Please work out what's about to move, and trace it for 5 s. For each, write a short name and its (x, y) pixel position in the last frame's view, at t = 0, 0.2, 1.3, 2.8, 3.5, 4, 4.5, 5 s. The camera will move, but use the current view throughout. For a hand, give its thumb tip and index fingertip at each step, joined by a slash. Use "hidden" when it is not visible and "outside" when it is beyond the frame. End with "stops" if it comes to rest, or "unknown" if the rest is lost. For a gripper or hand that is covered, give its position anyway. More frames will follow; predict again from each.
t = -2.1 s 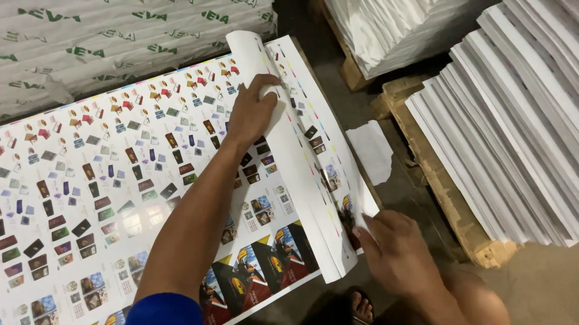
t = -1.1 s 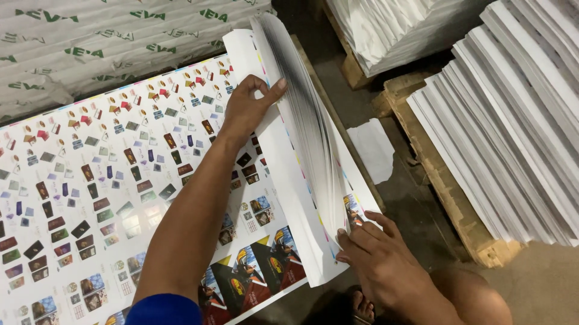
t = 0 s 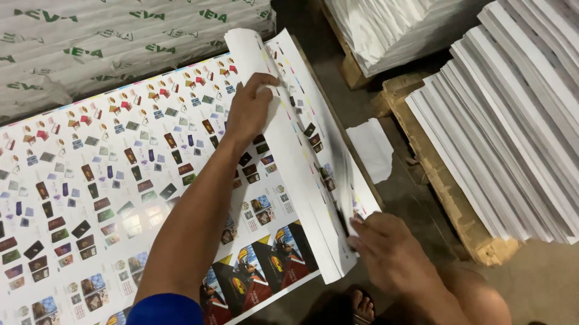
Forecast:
left hand: (265, 95)/(278, 86) (267, 71)/(274, 90) (269, 98)/(257, 86) (275, 88)/(263, 91) (261, 75)/(272, 86) (281, 82)/(261, 93) stops
right hand: (353, 244)/(350, 223) (343, 258)/(337, 240) (339, 256)/(346, 230) (337, 261)/(334, 241) (346, 257)/(339, 239) (341, 260)/(336, 240) (340, 261)/(336, 241) (344, 261)/(338, 245)

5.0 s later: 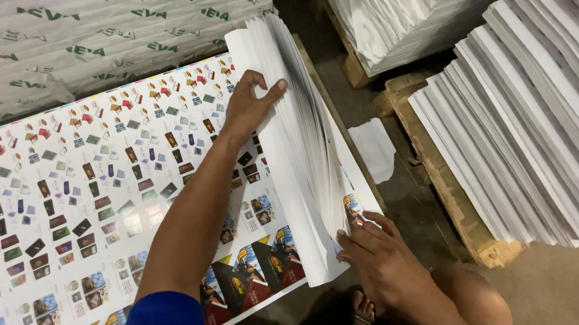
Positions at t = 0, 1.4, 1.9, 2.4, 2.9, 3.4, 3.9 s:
left hand: (282, 83)/(264, 91) (261, 63)/(275, 88) (282, 75)/(265, 91) (282, 77)/(267, 89) (275, 94)/(284, 77) (279, 75)/(266, 95) (281, 82)/(266, 93)
right hand: (343, 261)/(337, 246) (343, 259)/(339, 244) (338, 260)/(334, 242) (342, 260)/(337, 241) (354, 240)/(353, 220) (338, 260)/(333, 243) (339, 261)/(332, 242)

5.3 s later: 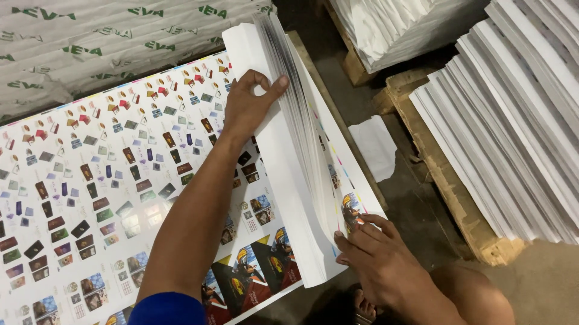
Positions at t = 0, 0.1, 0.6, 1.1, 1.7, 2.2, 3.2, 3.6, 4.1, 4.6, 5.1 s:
left hand: (285, 81)/(266, 96) (285, 82)/(267, 96) (284, 85)/(266, 95) (279, 99)/(270, 74) (274, 71)/(276, 98) (286, 85)/(270, 98) (285, 92)/(265, 95) (273, 100)/(258, 60) (265, 88)/(277, 91) (283, 83)/(263, 104) (291, 91)/(264, 101)
right hand: (337, 261)/(334, 240) (339, 262)/(334, 240) (344, 262)/(338, 247) (362, 235)/(375, 243) (344, 264)/(338, 240) (342, 264)/(336, 240) (342, 263)/(335, 239) (370, 232)/(375, 230) (354, 267)/(348, 256) (353, 270)/(346, 263) (357, 270)/(347, 262)

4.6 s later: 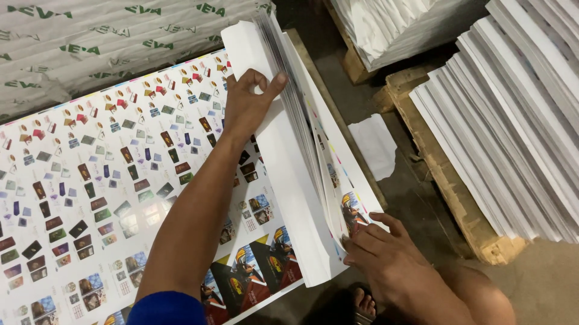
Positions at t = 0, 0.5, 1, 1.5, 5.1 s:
left hand: (284, 79)/(263, 100) (292, 87)/(265, 97) (292, 87)/(266, 98) (295, 99)/(280, 77) (337, 120)/(332, 109)

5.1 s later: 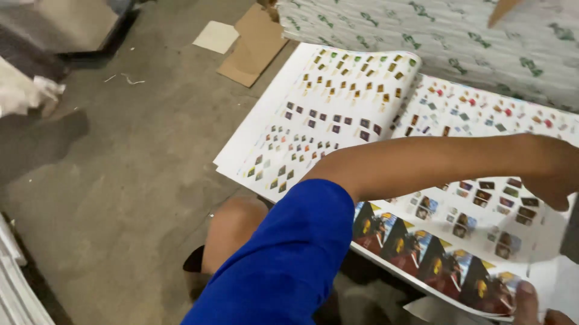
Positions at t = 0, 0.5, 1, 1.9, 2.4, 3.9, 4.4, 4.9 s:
stack of large printed sheets: hidden (394, 181) (449, 171) (475, 175) (475, 177) (410, 180) stops
left hand: (534, 207)/(535, 195) (465, 162)/(461, 154) (455, 165)/(446, 161) (439, 157)/(430, 151) (423, 150)/(417, 147) (475, 157)/(469, 153) (473, 150)/(464, 148) (473, 142)/(465, 149)

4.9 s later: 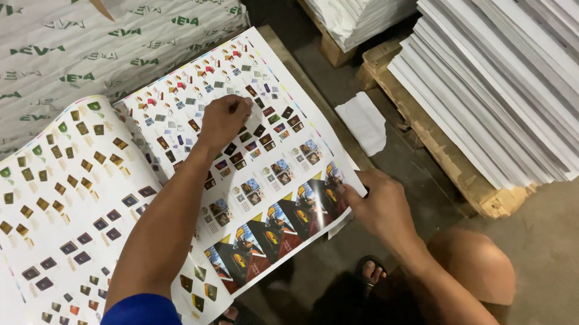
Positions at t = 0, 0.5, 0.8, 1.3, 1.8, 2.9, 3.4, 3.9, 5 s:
left hand: (246, 102)/(250, 110) (226, 75)/(249, 96) (218, 66)/(251, 97) (224, 70)/(252, 93) (233, 69)/(256, 95) (257, 80)/(254, 100) (261, 85)/(253, 100) (262, 88)/(249, 96) (252, 77)/(248, 92)
right hand: (344, 191)/(346, 182) (317, 205)/(312, 194) (320, 206)/(312, 192) (329, 218)/(319, 200) (354, 194)/(358, 191) (330, 221)/(320, 205) (332, 220)/(322, 204) (335, 217)/(325, 200) (331, 221)/(315, 206)

